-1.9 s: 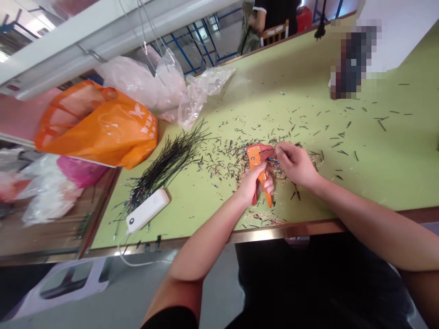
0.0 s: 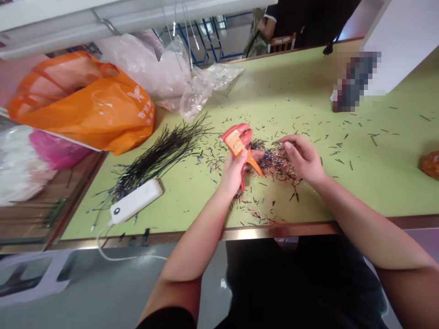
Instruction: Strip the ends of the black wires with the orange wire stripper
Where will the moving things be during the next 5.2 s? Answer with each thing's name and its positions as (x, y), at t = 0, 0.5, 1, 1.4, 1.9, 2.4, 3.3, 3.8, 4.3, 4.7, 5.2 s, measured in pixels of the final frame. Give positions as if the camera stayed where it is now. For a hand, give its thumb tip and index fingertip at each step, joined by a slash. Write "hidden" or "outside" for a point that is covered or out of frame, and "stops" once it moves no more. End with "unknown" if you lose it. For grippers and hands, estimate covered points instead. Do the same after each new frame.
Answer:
orange wire stripper: (239, 149) (262, 154) (290, 127) (273, 139) (266, 144) (222, 137) (228, 135) (229, 137) (238, 140) (257, 130) (238, 139)
short black wire: (278, 143) hidden hidden hidden hidden hidden hidden (270, 115) (286, 128) (298, 126) (295, 132)
left hand: (249, 150)/(254, 142) (251, 155)/(256, 141) (243, 144)/(243, 138) (251, 148)/(248, 136) (260, 155)/(266, 147) (229, 134)/(236, 137) (235, 134)/(240, 138) (236, 136)/(239, 138) (246, 146)/(244, 136) (260, 137)/(259, 132) (244, 139)/(249, 138)
right hand: (284, 144)/(278, 144) (264, 171)/(268, 170) (285, 145)/(283, 150) (273, 158)/(274, 160) (266, 161)/(267, 161) (272, 140)/(271, 141) (267, 147)/(269, 150) (280, 126)/(278, 124) (289, 134)/(289, 136) (298, 130)/(297, 137) (298, 131)/(294, 139)

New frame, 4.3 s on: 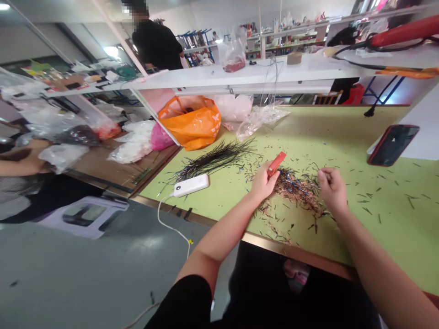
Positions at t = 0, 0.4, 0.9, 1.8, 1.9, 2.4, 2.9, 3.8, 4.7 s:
orange wire stripper: (275, 165) (291, 162) (276, 165) (291, 181) (291, 182) (294, 185) (292, 186) (288, 178) (294, 186)
short black wire: (316, 166) (327, 168) (324, 171) (315, 173) (314, 173) (312, 175) (315, 176) (317, 175) (301, 187)
left hand: (281, 171)/(280, 163) (293, 168)/(292, 164) (281, 166)/(284, 166) (298, 193)/(297, 187) (297, 193)/(297, 188) (303, 196)/(299, 196) (305, 196)/(294, 197) (296, 190)/(294, 189) (301, 199)/(300, 199)
right hand: (318, 172)/(318, 174) (327, 171)/(325, 176) (326, 171)/(322, 178) (323, 173)/(313, 177) (323, 173)/(313, 178) (320, 175)/(313, 182) (324, 174)/(317, 183) (323, 174)/(315, 181) (304, 185)/(300, 191)

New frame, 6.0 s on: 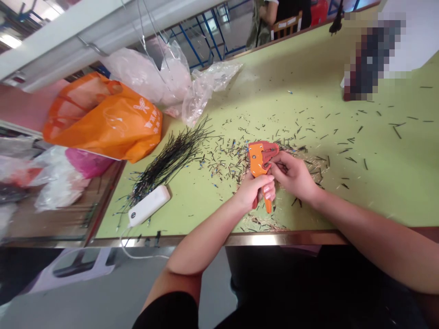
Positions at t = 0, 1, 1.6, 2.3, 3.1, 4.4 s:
orange wire stripper: (259, 165) (245, 154) (254, 158) (257, 160) (256, 161) (262, 167)
short black wire: (268, 163) (291, 138) (267, 161) (274, 155) (271, 156) (278, 150)
left hand: (276, 178)/(265, 182) (258, 162)/(255, 154) (256, 160)/(265, 150) (261, 162)/(267, 153) (258, 157)/(266, 157) (278, 177)/(271, 174)
right hand: (270, 166)/(271, 170) (285, 143)/(288, 153) (270, 161)/(267, 164) (279, 157)/(279, 164) (279, 157)/(279, 165) (287, 155)/(291, 163)

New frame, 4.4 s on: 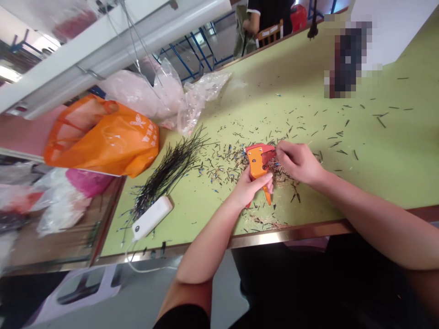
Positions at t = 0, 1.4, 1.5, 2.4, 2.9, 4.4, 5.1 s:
orange wire stripper: (258, 167) (263, 170) (263, 173) (261, 166) (244, 161) (259, 162) (264, 166)
short black wire: (271, 150) (275, 152) (275, 154) (277, 144) (272, 144) (267, 157) (274, 164)
left hand: (273, 175)/(268, 173) (264, 167)/(269, 187) (264, 166)/(269, 186) (258, 159)/(271, 173) (244, 157)/(254, 160) (272, 185)/(275, 181) (279, 184)/(275, 189)
right hand: (280, 153)/(285, 161) (279, 149)/(281, 164) (280, 149)/(282, 164) (285, 136)/(288, 150) (277, 142)/(284, 153) (268, 153)/(272, 161) (265, 161)/(267, 164)

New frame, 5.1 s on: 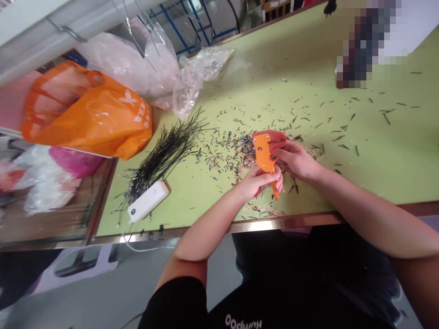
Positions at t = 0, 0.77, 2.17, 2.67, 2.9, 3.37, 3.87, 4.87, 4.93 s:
orange wire stripper: (266, 156) (264, 155) (247, 143) (246, 142) (251, 145) (268, 155) (264, 151) stops
short black wire: (276, 154) (276, 153) hidden hidden (284, 137) (284, 136) (279, 133) stops
left hand: (280, 175)/(275, 180) (281, 175)/(274, 179) (256, 148)/(259, 160) (257, 151)/(261, 161) (261, 157)/(264, 163) (276, 171)/(279, 171) (272, 167)/(276, 165) (272, 165)/(271, 167) (272, 165)/(271, 168)
right hand: (268, 151)/(269, 154) (269, 149)/(270, 153) (309, 306)/(272, 245) (279, 212)/(270, 208) (289, 137)/(287, 144) (285, 130)/(284, 141) (286, 132)/(287, 147) (281, 135)/(285, 148) (280, 136)/(285, 148)

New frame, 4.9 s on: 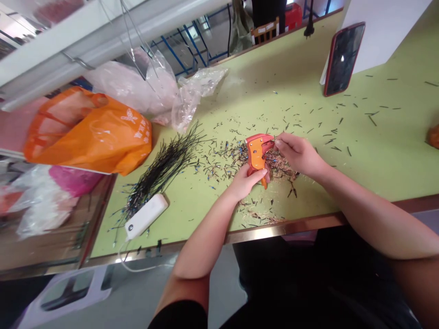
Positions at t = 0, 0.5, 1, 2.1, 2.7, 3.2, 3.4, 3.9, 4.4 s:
orange wire stripper: (258, 156) (259, 157) (258, 156) (257, 158) (255, 158) (197, 152) (225, 148) (250, 154) (255, 157)
short black wire: (271, 141) (272, 142) (272, 142) hidden (273, 137) (345, 89) (288, 125) (277, 134) (275, 138)
left hand: (268, 170)/(268, 173) (269, 171)/(267, 175) (266, 171)/(266, 172) (273, 169)/(265, 180) (254, 168)/(262, 181) (211, 149)/(217, 159) (226, 150)/(233, 160) (256, 166)/(261, 173) (264, 172)/(266, 177)

